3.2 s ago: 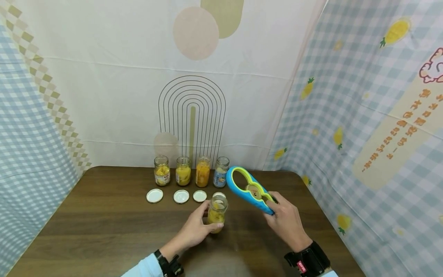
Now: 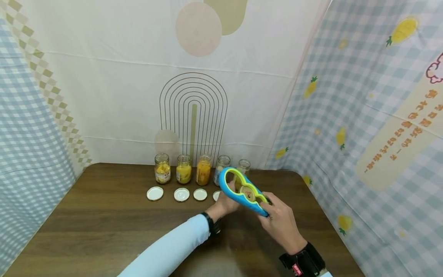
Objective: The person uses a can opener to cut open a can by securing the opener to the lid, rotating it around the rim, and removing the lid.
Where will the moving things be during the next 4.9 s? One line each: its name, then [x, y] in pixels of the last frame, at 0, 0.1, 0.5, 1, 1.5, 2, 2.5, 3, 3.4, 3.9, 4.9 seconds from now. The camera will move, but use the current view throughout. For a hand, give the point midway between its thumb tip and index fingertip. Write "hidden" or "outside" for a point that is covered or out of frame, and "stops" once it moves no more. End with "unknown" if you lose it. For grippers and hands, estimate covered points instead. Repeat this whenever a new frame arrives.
blue and green jar opener: [246, 192] [246, 192] [243, 194] [239, 197] [231, 202] [230, 205] [228, 204] [240, 198] [252, 195] [254, 195] [256, 194]
gold jar lid with white inside: [248, 194] [248, 194] [245, 197] [241, 198] [233, 204] [233, 207] [229, 206] [214, 211] [205, 214] [214, 219] [240, 210]
right hand: [260, 211] [260, 212] [259, 213] [255, 215] [248, 217] [245, 221] [244, 219] [255, 215] [264, 213] stops

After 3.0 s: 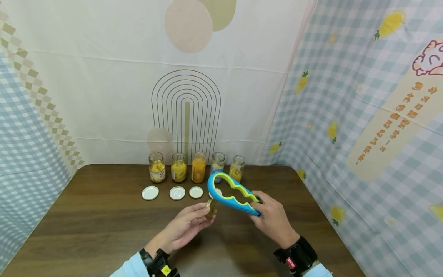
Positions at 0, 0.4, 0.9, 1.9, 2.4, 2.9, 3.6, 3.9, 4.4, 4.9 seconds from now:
blue and green jar opener: [236, 195] [248, 191] [249, 191] [251, 190] [250, 191] [250, 191] [258, 188] [260, 189] [261, 190] [265, 194]
gold jar lid with white inside: [210, 209] [201, 212] [210, 216] [236, 207] [238, 202] [239, 198] [235, 196] stops
left hand: [214, 207] [207, 211] [216, 216] [239, 209] unknown
right hand: [251, 211] [259, 209] [260, 209] [261, 208] [260, 209] [259, 210] [261, 206] [263, 208] [264, 205] [274, 199]

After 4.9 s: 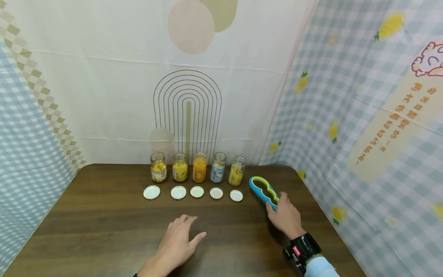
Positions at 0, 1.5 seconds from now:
left hand: [204, 226] [193, 229]
right hand: [275, 199] [267, 195]

